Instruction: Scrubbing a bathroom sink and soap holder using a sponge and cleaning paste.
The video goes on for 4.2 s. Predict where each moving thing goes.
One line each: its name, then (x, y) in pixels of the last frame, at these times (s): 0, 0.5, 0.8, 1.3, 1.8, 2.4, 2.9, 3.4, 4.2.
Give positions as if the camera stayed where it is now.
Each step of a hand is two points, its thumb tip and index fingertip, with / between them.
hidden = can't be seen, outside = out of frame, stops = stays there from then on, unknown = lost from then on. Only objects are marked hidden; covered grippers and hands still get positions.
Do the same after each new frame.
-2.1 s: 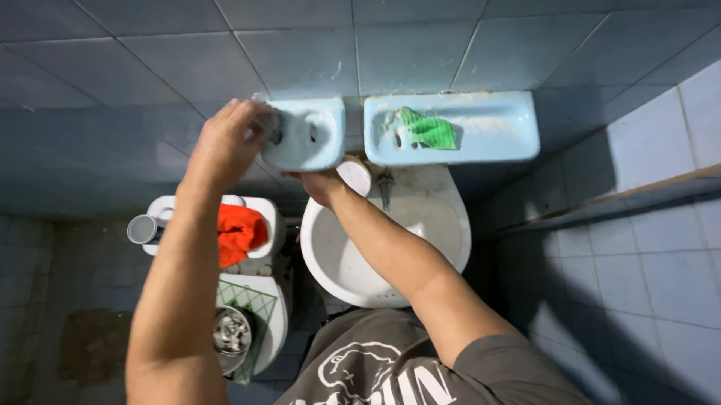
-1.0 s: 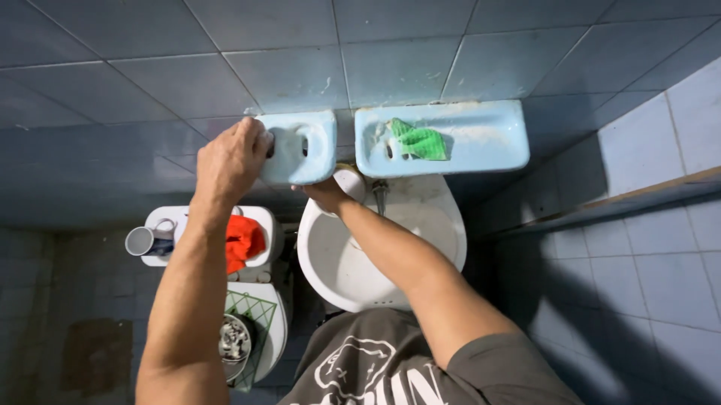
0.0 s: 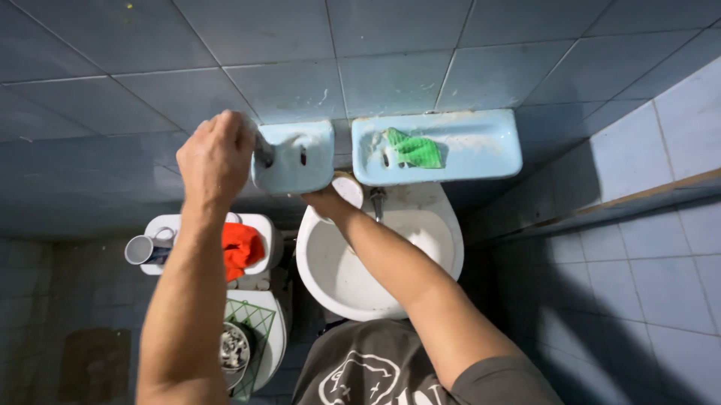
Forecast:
grey soapy scouring pad: (259, 146) (261, 145) (261, 145) (261, 145) (268, 142) (276, 146) (265, 152) (275, 151) (265, 146)
left hand: (249, 128)/(240, 127) (360, 243)/(369, 205) (449, 324)/(424, 317) (268, 142)/(227, 104) (255, 103)/(239, 112) (278, 142)/(268, 135) (264, 151)/(258, 138) (264, 152)/(257, 145) (254, 136)/(251, 126)
right hand: (286, 183)/(284, 184) (290, 189)/(288, 181) (290, 191)/(290, 191) (297, 187)/(295, 175) (298, 184)/(291, 161) (291, 181)/(283, 165) (298, 178)/(289, 167) (300, 187)/(293, 179) (294, 188)/(287, 183)

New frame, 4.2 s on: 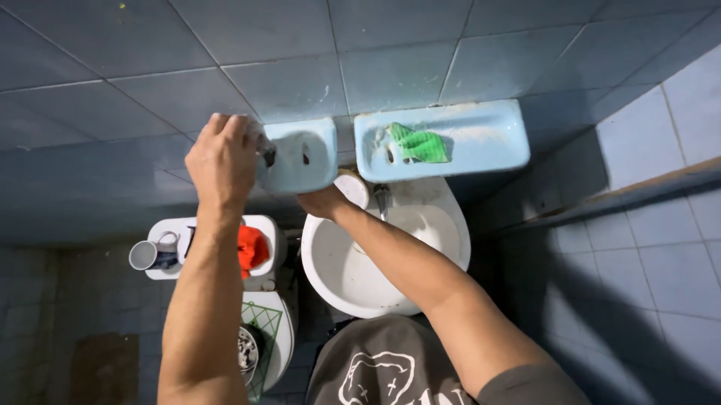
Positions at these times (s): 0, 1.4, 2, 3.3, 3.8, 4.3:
grey soapy scouring pad: (261, 143) (232, 139) (296, 130) (313, 135) (322, 131) (271, 125)
left hand: (251, 132)/(247, 122) (215, 139)/(214, 129) (291, 142)/(299, 120) (305, 141)/(312, 137) (313, 136)/(317, 121) (265, 132)/(270, 117)
right hand: (292, 185)/(285, 179) (289, 199)/(297, 191) (323, 165)/(325, 156) (336, 170)/(333, 141) (339, 172)/(336, 145) (329, 173)/(332, 143)

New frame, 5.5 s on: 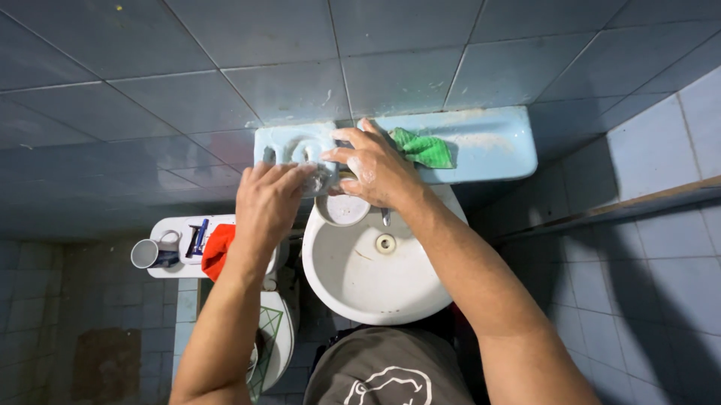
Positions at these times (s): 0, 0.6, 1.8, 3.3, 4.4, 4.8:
grey soapy scouring pad: (317, 180) (318, 195) (311, 138) (282, 125) stops
left hand: (301, 183)/(311, 166) (304, 202)/(314, 182) (297, 142)/(305, 129) (283, 139)/(268, 130) (292, 131)/(285, 118) (281, 135)/(278, 127)
right hand: (337, 189)/(324, 155) (341, 190)/(322, 168) (313, 196)/(321, 183) (322, 181)/(336, 141) (322, 197)/(331, 150) (327, 194)/(335, 149)

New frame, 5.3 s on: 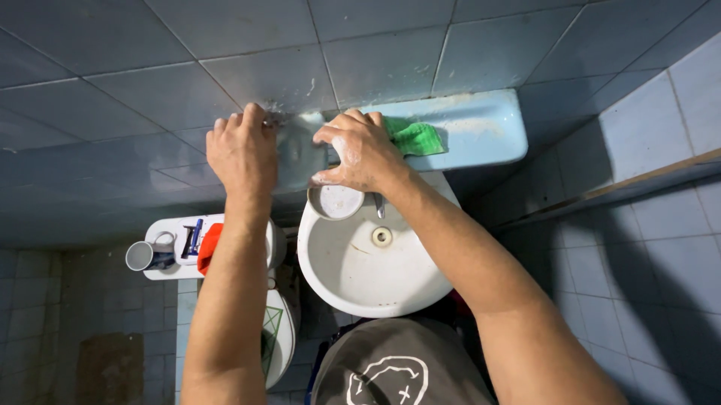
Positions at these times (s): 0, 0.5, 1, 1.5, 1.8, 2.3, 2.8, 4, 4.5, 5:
grey soapy scouring pad: (270, 117) (270, 116) (324, 121) (264, 118) (274, 118) (300, 124) (311, 142) (306, 153) (268, 157) (312, 153)
left hand: (267, 125)/(260, 120) (263, 127)/(258, 125) (317, 123)/(315, 116) (260, 122)/(251, 121) (271, 124)/(259, 120) (289, 133)/(286, 118) (299, 154)/(303, 138) (295, 156)/(301, 149) (269, 167)/(262, 149) (307, 158)/(305, 147)
right hand: (317, 183)/(319, 142) (320, 181)/(321, 143) (320, 183)/(325, 144) (319, 185)/(319, 142) (319, 187)/(319, 143) (321, 184)/(324, 146) (320, 184)/(317, 122) (320, 187)/(322, 136) (326, 187)/(316, 139) (328, 185)/(314, 128)

